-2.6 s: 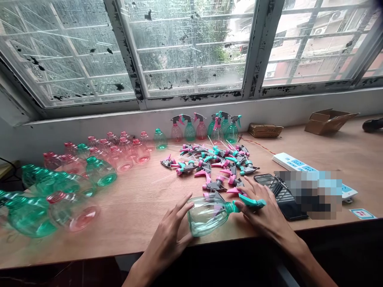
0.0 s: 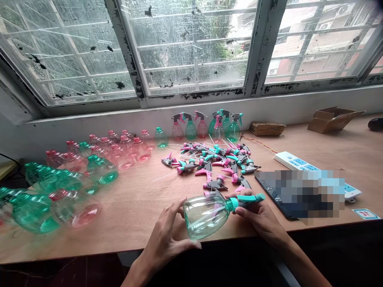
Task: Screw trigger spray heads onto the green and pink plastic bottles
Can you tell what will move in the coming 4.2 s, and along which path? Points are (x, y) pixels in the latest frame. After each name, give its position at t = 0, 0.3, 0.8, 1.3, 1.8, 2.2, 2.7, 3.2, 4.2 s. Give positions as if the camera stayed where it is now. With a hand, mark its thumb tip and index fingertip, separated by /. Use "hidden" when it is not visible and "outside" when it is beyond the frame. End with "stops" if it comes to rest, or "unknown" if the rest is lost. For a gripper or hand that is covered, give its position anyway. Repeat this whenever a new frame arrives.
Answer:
green plastic bottle: (206, 216) (205, 216) (206, 215) (208, 213) (205, 216) (208, 219) (204, 220) (204, 216) (202, 224)
teal and grey trigger spray head: (247, 201) (247, 210) (244, 200) (245, 196) (245, 203) (247, 202) (246, 217) (247, 212) (243, 219)
left hand: (200, 244)/(186, 198) (199, 243)/(186, 197) (192, 231)/(185, 195) (196, 236)/(187, 194) (194, 240)/(180, 192) (190, 231)/(186, 203) (194, 251)/(183, 197) (197, 245)/(183, 195) (198, 254)/(193, 209)
right hand: (236, 208)/(238, 203) (233, 211)/(231, 201) (235, 206)/(230, 204) (235, 199)/(234, 205) (234, 211)/(228, 211) (235, 207)/(232, 215) (233, 220)/(225, 209) (233, 219)/(230, 213) (231, 222)/(225, 217)

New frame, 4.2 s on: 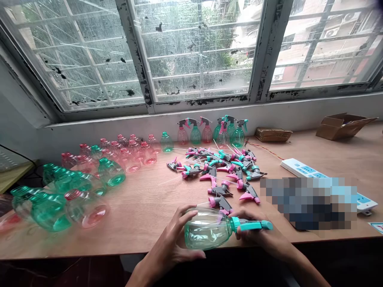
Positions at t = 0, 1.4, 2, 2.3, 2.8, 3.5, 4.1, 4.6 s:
green plastic bottle: (208, 229) (204, 138) (209, 140) stops
teal and grey trigger spray head: (250, 226) (208, 127) (208, 126) stops
pink plastic bottle: (87, 210) (87, 210) (87, 210) (87, 210) (87, 210) (146, 207) (176, 205) (169, 201)
pink and grey trigger spray head: (223, 205) (223, 205) (223, 205) (223, 205) (223, 205) (224, 206) (231, 206) (237, 210)
left hand: (204, 259)/(198, 213) (209, 249)/(204, 207) (207, 249)/(203, 208) (208, 249)/(203, 207) (158, 207)/(143, 189) (155, 203)/(138, 184) (184, 213)/(168, 193) (168, 208)/(162, 189)
right hand: (237, 229)/(231, 223) (209, 134)/(210, 130) (210, 133)/(212, 130) (209, 131)/(211, 128) (205, 132)/(209, 126) (222, 212)/(217, 201) (222, 220)/(222, 218) (228, 224)/(225, 221)

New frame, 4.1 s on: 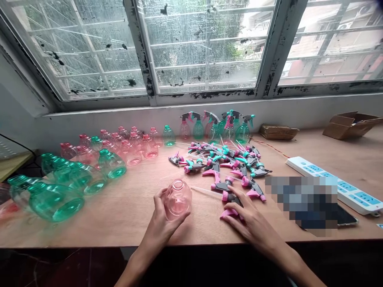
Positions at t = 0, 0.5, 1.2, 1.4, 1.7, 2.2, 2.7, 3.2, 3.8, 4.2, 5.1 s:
pink plastic bottle: (178, 200) (171, 195) (190, 201) (196, 206) (197, 209) (204, 213) (205, 210) (206, 211) (206, 213) (206, 213) (210, 220)
pink and grey trigger spray head: (233, 203) (240, 206) (238, 214) (238, 218) (241, 221) (246, 208) (246, 206) (250, 205) stops
left hand: (186, 208)/(170, 188) (170, 203)/(165, 183) (179, 210)/(187, 193) (187, 216)/(189, 193) (194, 223)/(190, 193) (201, 231)/(197, 195) (196, 216)/(190, 188) (205, 236)/(189, 188) (203, 234)/(188, 188) (192, 220)/(188, 190) (198, 238)/(192, 195)
right hand: (225, 217)/(225, 215) (232, 221)/(229, 218) (233, 229)/(229, 222) (234, 230)/(229, 218) (232, 241)/(229, 216) (234, 207)/(227, 204) (230, 210)/(228, 206) (231, 208)/(228, 203) (229, 211)/(229, 211) (230, 214)/(230, 221) (233, 211)/(235, 212)

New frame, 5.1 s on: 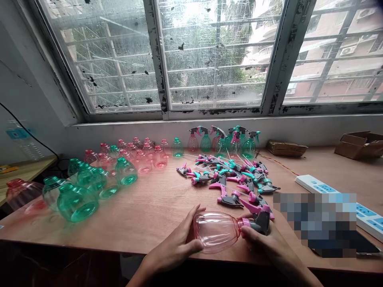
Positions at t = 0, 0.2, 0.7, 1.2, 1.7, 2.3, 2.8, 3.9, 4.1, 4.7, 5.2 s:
pink plastic bottle: (217, 232) (217, 233) (218, 228) (213, 231) (216, 232) (216, 233) (218, 232) (213, 233) (212, 231) (215, 224) (214, 232)
left hand: (205, 248)/(200, 205) (201, 231)/(201, 207) (207, 257)/(201, 206) (195, 220)/(199, 205) (201, 229)/(204, 212) (202, 231)/(204, 212) (209, 263)/(205, 209) (204, 250)/(199, 203) (201, 236)/(200, 205) (206, 246)/(196, 199) (195, 236)/(198, 201)
right hand: (240, 224)/(242, 227) (242, 223)/(242, 223) (244, 219)/(241, 219) (239, 229)/(239, 227) (243, 222)/(241, 222) (244, 222)/(241, 221) (244, 222)/(242, 221) (240, 228)/(240, 235) (238, 230)/(240, 241) (239, 223)/(240, 236) (239, 228)/(239, 240)

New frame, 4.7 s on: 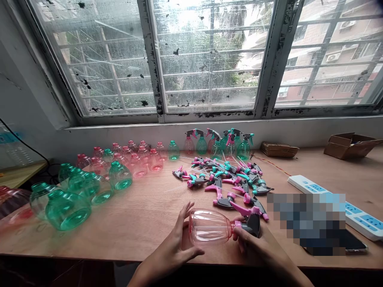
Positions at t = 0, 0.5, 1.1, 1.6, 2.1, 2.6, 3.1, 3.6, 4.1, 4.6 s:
pink plastic bottle: (210, 227) (209, 235) (211, 239) (212, 239) (211, 241) (212, 240) (212, 239) (211, 238) (213, 236) (212, 234)
left hand: (201, 250)/(191, 202) (189, 240)/(193, 205) (203, 266)/(201, 216) (204, 278)/(201, 216) (197, 243)/(200, 217) (203, 275)/(202, 218) (206, 280)/(201, 215) (196, 246)/(201, 216) (204, 273)/(202, 216) (204, 260)/(198, 210)
right hand: (234, 225)/(235, 238) (233, 230)/(234, 243) (237, 225)/(235, 224) (236, 226)/(235, 223) (236, 227)/(233, 224) (236, 225)/(234, 224) (237, 225)/(235, 222) (235, 227)/(234, 225) (237, 225)/(236, 222) (234, 232)/(235, 225)

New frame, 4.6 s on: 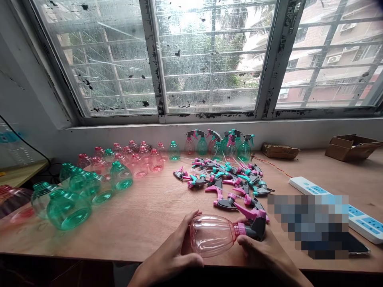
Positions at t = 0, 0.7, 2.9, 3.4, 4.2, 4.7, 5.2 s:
pink plastic bottle: (212, 235) (214, 233) (213, 232) (216, 235) (208, 239) (207, 241) (210, 238)
pink and grey trigger spray head: (254, 226) (256, 223) (254, 225) (256, 225) (250, 231) (250, 233) (252, 225)
right hand: (235, 233)/(235, 227) (238, 226)/(240, 228) (237, 230)/(235, 227) (237, 233)/(236, 229) (232, 240)/(230, 234) (232, 243)/(228, 234) (234, 232)/(236, 231)

